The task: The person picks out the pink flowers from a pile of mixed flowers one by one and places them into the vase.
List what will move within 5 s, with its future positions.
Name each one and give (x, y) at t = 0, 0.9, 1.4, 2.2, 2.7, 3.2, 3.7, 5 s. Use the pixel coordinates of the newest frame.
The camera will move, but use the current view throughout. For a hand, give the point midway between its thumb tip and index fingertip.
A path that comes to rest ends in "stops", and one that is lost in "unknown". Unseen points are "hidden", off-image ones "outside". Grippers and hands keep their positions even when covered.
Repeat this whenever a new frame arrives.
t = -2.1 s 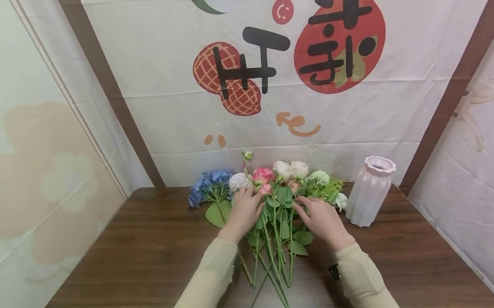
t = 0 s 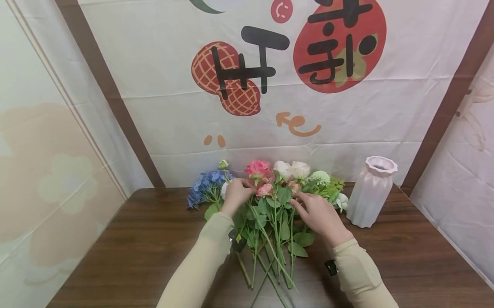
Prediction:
deep pink rose: (259, 171) (258, 154) (260, 149) (246, 143) (247, 141) (239, 140) (228, 136) (242, 161)
left hand: (244, 190) (246, 173) (248, 168) (241, 159) (243, 158) (239, 156) (235, 150) (252, 172)
right hand: (280, 199) (274, 195) (259, 208) (243, 226) (240, 228) (255, 198) (263, 183) (267, 185)

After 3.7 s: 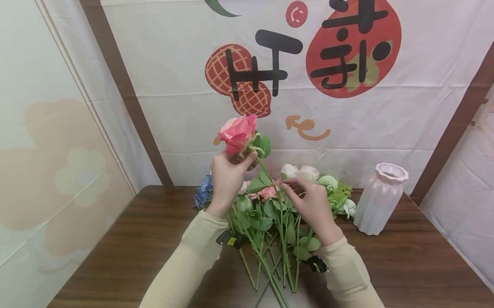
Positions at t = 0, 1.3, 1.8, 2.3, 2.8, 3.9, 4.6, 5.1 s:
deep pink rose: (239, 137) (251, 162) (251, 160) (267, 141) (284, 121) (312, 96) (329, 107) (336, 114)
left hand: (245, 151) (261, 174) (260, 174) (240, 179) (230, 185) (209, 195) (192, 199) (186, 201)
right hand: (272, 184) (275, 187) (277, 185) (290, 167) (310, 146) (338, 123) (351, 134) (355, 142)

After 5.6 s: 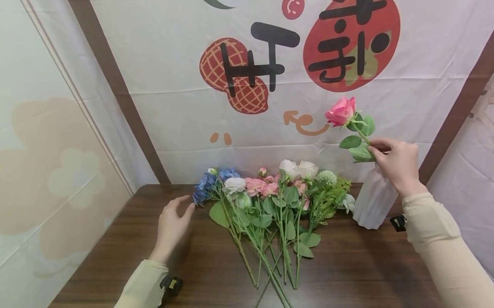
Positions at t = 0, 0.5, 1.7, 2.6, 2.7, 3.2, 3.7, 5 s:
deep pink rose: (343, 114) (353, 114) (368, 120) (377, 125) (380, 126) (379, 127) (382, 133) (384, 145)
left hand: (181, 200) (179, 202) (177, 210) (167, 212) (166, 212) (164, 214) stops
right hand: (359, 144) (363, 147) (370, 149) (374, 154) (376, 155) (374, 147) (374, 151) (375, 163)

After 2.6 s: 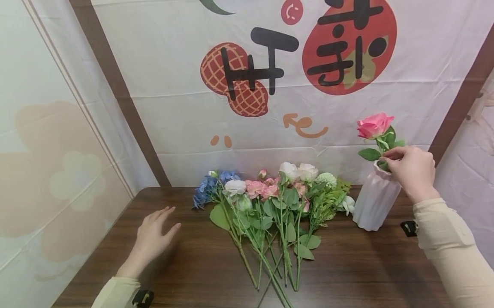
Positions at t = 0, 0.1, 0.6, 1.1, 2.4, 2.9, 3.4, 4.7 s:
deep pink rose: (375, 127) (378, 129) (378, 130) (381, 135) (382, 147) stops
left hand: (167, 215) (167, 215) (164, 216) (159, 218) (161, 215) (173, 205) (188, 197) (229, 187)
right hand: (373, 156) (375, 157) (373, 150) (373, 153) (374, 165) (389, 149) (378, 146) (315, 177)

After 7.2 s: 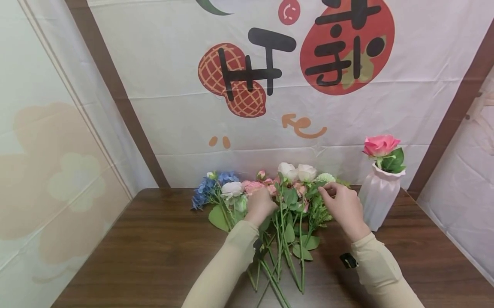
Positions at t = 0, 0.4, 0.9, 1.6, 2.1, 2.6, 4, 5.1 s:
light pink peony stem with bud: (271, 188) (272, 186) (268, 181) (263, 174) (264, 174) (261, 170) (263, 160) (265, 154)
left hand: (262, 205) (263, 204) (260, 196) (255, 187) (256, 186) (252, 182) (239, 171) (248, 169)
right hand: (310, 189) (309, 190) (307, 189) (301, 188) (300, 188) (295, 188) (276, 177) (264, 177)

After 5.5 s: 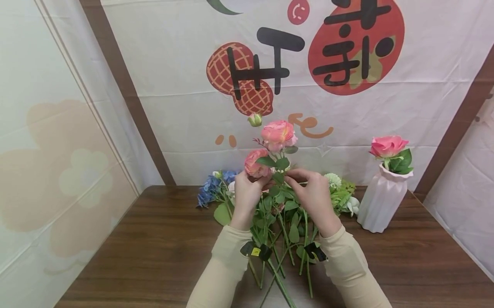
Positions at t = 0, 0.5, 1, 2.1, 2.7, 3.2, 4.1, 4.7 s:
light pink peony stem with bud: (273, 154) (276, 154) (280, 150) (289, 133) (293, 124) (306, 111) (323, 100) (344, 98)
left hand: (260, 170) (261, 169) (253, 171) (225, 182) (215, 190) (207, 195) (194, 200) (188, 201)
right hand: (273, 176) (275, 175) (280, 172) (299, 151) (309, 139) (321, 129) (335, 119) (346, 120)

